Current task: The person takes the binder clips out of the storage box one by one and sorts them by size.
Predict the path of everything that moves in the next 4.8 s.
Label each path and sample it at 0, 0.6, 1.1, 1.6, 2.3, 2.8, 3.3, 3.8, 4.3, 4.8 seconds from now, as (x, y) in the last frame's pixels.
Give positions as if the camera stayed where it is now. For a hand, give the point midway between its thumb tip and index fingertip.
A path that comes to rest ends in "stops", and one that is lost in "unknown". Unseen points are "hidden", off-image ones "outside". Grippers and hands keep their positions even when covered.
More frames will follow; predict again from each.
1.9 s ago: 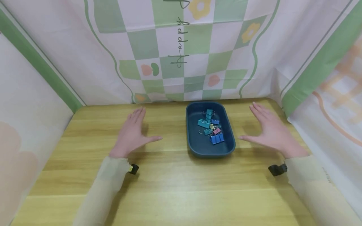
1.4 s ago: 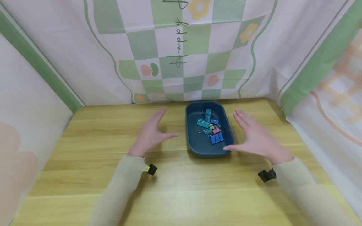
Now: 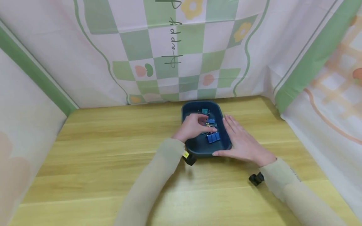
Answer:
large blue binder clip: (213, 137) (214, 141) (216, 137) (212, 129) (193, 116) (166, 113) (160, 124) stops
left hand: (220, 123) (222, 130) (224, 129) (221, 122) (200, 109) (175, 103) (168, 112) (168, 115) (163, 112) (169, 105)

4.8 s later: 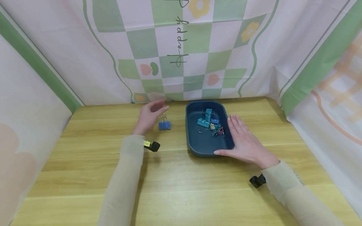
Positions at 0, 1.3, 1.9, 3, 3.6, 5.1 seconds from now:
large teal binder clip: (203, 122) (203, 122) (203, 122) (205, 132) (207, 133) (148, 126)
left hand: (174, 104) (211, 115) (213, 119) (215, 123) (217, 129) (156, 119)

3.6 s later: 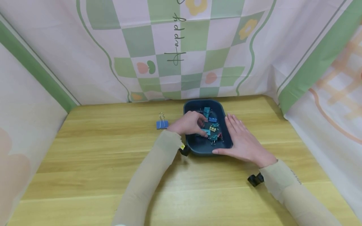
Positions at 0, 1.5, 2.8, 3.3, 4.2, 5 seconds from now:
large teal binder clip: (205, 132) (145, 126) (142, 125) stops
left hand: (215, 128) (153, 119) (150, 111) (165, 107) (198, 121) (215, 122)

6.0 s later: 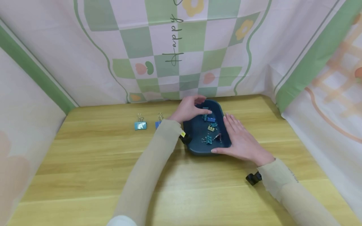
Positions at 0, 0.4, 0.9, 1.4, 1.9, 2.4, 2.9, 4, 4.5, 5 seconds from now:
large teal binder clip: (205, 115) (205, 115) (206, 113) (206, 112) (206, 111) (205, 108) (200, 109) (150, 109) (122, 116) (124, 125)
left hand: (216, 105) (220, 107) (216, 109) (216, 113) (216, 111) (214, 107) (206, 107) (154, 110) (128, 117) (128, 126)

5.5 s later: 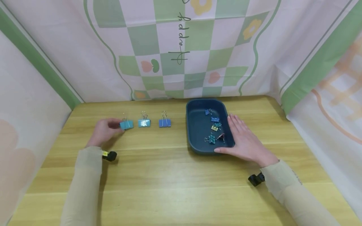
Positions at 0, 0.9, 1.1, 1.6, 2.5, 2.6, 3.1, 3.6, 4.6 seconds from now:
left hand: (131, 127) (126, 118) (127, 111) (151, 107) (204, 126) (209, 129) (224, 131) (224, 134) (225, 134)

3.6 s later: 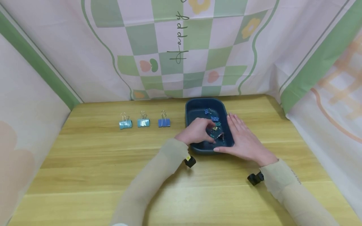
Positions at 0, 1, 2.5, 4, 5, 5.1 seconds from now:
small teal binder clip: (212, 136) (216, 133) (172, 117) (163, 136) stops
left hand: (223, 133) (225, 134) (182, 118) (170, 133) (209, 122) (215, 124)

